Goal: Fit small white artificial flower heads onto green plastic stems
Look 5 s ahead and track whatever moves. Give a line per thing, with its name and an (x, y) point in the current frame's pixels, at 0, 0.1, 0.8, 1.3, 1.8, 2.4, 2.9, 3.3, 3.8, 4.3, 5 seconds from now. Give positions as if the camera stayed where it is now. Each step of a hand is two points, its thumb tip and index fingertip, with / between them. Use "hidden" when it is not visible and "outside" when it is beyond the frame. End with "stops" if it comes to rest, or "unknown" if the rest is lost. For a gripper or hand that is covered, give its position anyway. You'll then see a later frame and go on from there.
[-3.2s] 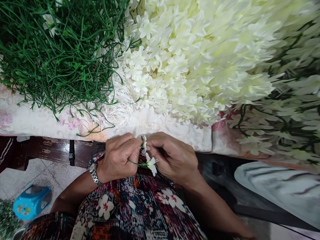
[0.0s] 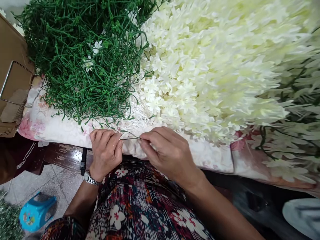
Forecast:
forked green plastic stem: (130, 137) (139, 137) (141, 153) (126, 144) (140, 143) (107, 150) (114, 149) (116, 150) (123, 143) (133, 153) (136, 158)
small white flower head: hidden hidden hidden hidden (154, 141) (125, 150) (131, 150) (133, 151) (142, 145) (148, 149) (151, 148)
left hand: (121, 141)/(122, 137) (121, 141)/(123, 135) (159, 159)/(163, 142) (143, 139)/(150, 141) (158, 146)/(161, 137) (120, 148)/(121, 150) (126, 149)/(127, 150) (128, 149)/(130, 151) (137, 144)/(136, 147) (143, 150)/(147, 150) (142, 153)/(151, 151)
right hand: (144, 141)/(143, 143) (154, 142)/(152, 144) (157, 155)/(157, 159) (189, 125)/(190, 123) (191, 141)/(190, 143) (145, 141)/(142, 138) (163, 142)/(156, 141) (157, 146)/(153, 143) (158, 154)/(157, 154) (156, 149)/(156, 153) (157, 152)/(157, 153)

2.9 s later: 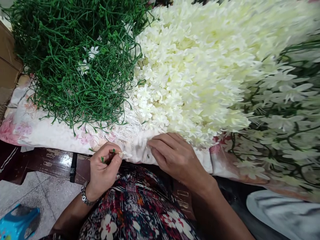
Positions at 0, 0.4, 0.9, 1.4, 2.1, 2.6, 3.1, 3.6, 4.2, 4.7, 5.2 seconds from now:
forked green plastic stem: (108, 155) (111, 156) (117, 149) (127, 158) (130, 164) (135, 171) (137, 173) (122, 155) (121, 152) (124, 155) (133, 162)
small white flower head: (125, 155) (127, 156) (135, 150) (141, 154) (144, 153) (146, 155) (147, 155) (142, 157) (143, 156) (144, 158) (159, 165)
thin white stamen: hidden (143, 151) (143, 157) (146, 153) hidden hidden hidden (149, 160) (149, 160) hidden hidden
left hand: (120, 154)/(122, 156) (123, 155)/(125, 156) (131, 149)/(130, 152) (137, 156)/(141, 155) (136, 158)/(145, 156) (137, 162)/(147, 158) (140, 164)/(150, 161) (139, 157)/(141, 155) (140, 156)/(140, 154) (142, 158)/(143, 159) (141, 159)/(151, 155)
right hand: (154, 147)/(149, 146) (149, 151)/(146, 148) (151, 159)/(150, 159) (149, 154)/(149, 158) (150, 157)/(150, 158) (152, 159)/(152, 162) (152, 159)/(152, 161) (148, 164)/(149, 157) (149, 169)/(149, 159) (147, 163)/(146, 161) (163, 165)/(163, 166)

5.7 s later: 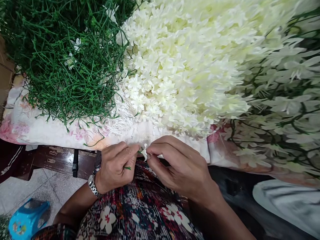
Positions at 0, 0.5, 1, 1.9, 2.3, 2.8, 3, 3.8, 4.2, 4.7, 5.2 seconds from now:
forked green plastic stem: (133, 160) (134, 166) (140, 164) (128, 163) (128, 163) (131, 164) (131, 163) (123, 156) (126, 156) (132, 165) (114, 158)
small white flower head: (145, 152) (145, 150) (144, 148) (143, 151) (143, 150) (144, 151) (143, 150) (138, 155) (135, 172) (147, 181) (126, 171)
small white flower head: hidden hidden hidden hidden hidden hidden hidden hidden hidden (144, 153) (125, 145)
thin white stamen: hidden hidden hidden hidden hidden hidden hidden (140, 160) (134, 178) (146, 188) (125, 178)
left hand: (132, 155)/(141, 147) (135, 153)/(142, 153) (133, 153)/(138, 158) (135, 154)/(140, 155) (135, 154)/(141, 154) (137, 153)/(143, 153) (137, 153)/(141, 153) (131, 150)/(136, 152) (136, 149)/(142, 147) (141, 153)/(146, 149) (121, 146)/(121, 147)
right hand: (152, 155)/(148, 156) (152, 153)/(148, 153) (150, 151)/(148, 152) (152, 158)/(149, 151) (152, 158)/(147, 151) (150, 154)/(147, 154) (149, 152)/(146, 154) (158, 152)/(154, 145) (164, 129)/(163, 133) (147, 153)/(145, 153) (139, 137)/(135, 137)

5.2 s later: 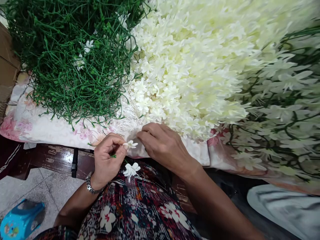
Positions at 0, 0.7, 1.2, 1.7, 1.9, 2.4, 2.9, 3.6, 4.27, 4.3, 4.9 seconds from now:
forked green plastic stem: (119, 157) (135, 170) (136, 174) (138, 176) (132, 168) (135, 165) (135, 166) (147, 163) (151, 158) (150, 157) (148, 155)
small white flower head: (131, 170) (149, 175) (150, 178) (149, 181) (149, 178) (153, 181) (153, 185) (162, 185) (165, 185) (155, 192) (144, 183)
small white flower head: (130, 145) (142, 146) (145, 147) (146, 148) (146, 150) (147, 154) (146, 155) (179, 171) (164, 161) (167, 160) (156, 156)
thin white stamen: (130, 177) (150, 183) (151, 185) (149, 186) (147, 185) (151, 188) (151, 192) hidden hidden hidden hidden
left hand: (126, 146)/(126, 147) (136, 153)/(142, 150) (138, 155)/(145, 153) (140, 157)/(146, 154) (139, 155)/(146, 148) (146, 156)/(149, 155) (147, 158)/(148, 156) (146, 155)/(154, 149) (149, 155)/(156, 159) (148, 155)/(155, 158) (144, 155)/(152, 152)
right hand: (143, 138)/(139, 137) (148, 149)/(147, 150) (150, 151)/(149, 150) (150, 151)/(150, 151) (151, 152)/(149, 152) (149, 156)/(148, 155) (149, 157)/(147, 155) (177, 165)/(178, 167) (167, 161)/(167, 161) (169, 160)/(170, 160) (163, 159)/(160, 158)

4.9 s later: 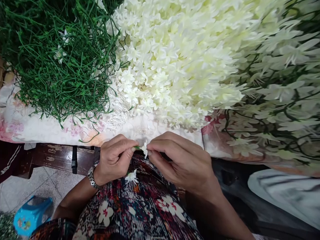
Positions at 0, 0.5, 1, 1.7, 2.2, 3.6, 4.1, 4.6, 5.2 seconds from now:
forked green plastic stem: (91, 139) (91, 139) (91, 139) (91, 139) (91, 139) (91, 139) (91, 139) (93, 139) (115, 140)
small white flower head: (132, 177) (133, 169) (134, 166) (130, 172) (125, 174) hidden hidden hidden hidden
small white flower head: (145, 149) (143, 144) (141, 143) (140, 143) (139, 143) hidden hidden hidden hidden
left hand: (134, 149)/(141, 145) (134, 145)/(141, 144) (133, 142)/(138, 147) (132, 142)/(137, 147) (133, 145)/(138, 149) (131, 146)/(140, 138) (92, 139)/(97, 134) (92, 146)/(95, 144) (104, 160)/(103, 158)
right hand: (151, 152)/(147, 151) (148, 147)/(145, 147) (146, 145)/(143, 144) (146, 146)/(142, 144) (147, 149)/(142, 147) unknown

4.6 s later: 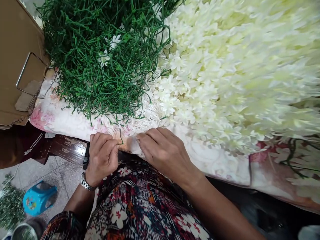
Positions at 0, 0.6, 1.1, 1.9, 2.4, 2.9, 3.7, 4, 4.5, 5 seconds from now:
forked green plastic stem: (121, 140) (148, 146) (142, 149) (137, 134) (154, 142) (139, 136) (112, 135) (117, 140) (127, 144) (122, 140)
small white flower head: hidden hidden hidden hidden (172, 136) (161, 138) (129, 133) (131, 136) (141, 142) (139, 141)
left hand: (116, 146)/(120, 144) (131, 164)/(133, 162) (151, 151)/(157, 150) (154, 139)/(151, 135) (165, 142)/(171, 144) (154, 138)/(153, 137) (124, 134)/(123, 134) (128, 140)/(128, 141) (135, 144)/(137, 146) (132, 141)/(132, 142)
right hand: (143, 142)/(139, 141) (155, 155)/(152, 149) (151, 162)/(145, 162) (201, 126)/(196, 122) (185, 142)/(177, 135) (165, 146)/(160, 138) (149, 136)/(147, 136) (159, 139)/(159, 142) (186, 140)/(185, 143) (154, 145)/(149, 145)

